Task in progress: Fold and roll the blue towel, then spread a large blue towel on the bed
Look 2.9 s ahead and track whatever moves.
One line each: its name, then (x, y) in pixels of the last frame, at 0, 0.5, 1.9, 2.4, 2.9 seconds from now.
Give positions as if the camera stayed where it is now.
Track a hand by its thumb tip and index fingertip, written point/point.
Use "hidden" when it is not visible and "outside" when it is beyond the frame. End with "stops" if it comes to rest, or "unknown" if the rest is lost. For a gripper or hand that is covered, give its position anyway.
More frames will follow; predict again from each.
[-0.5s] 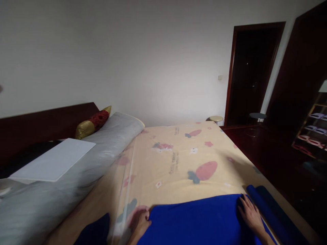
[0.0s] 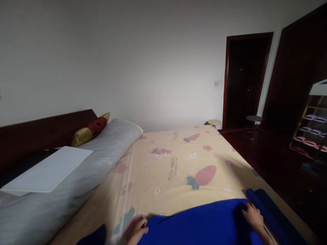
right hand: (245, 209)/(244, 206) (241, 204)/(238, 198) (232, 214)/(235, 204) (202, 222)/(200, 208) (236, 212)/(241, 199)

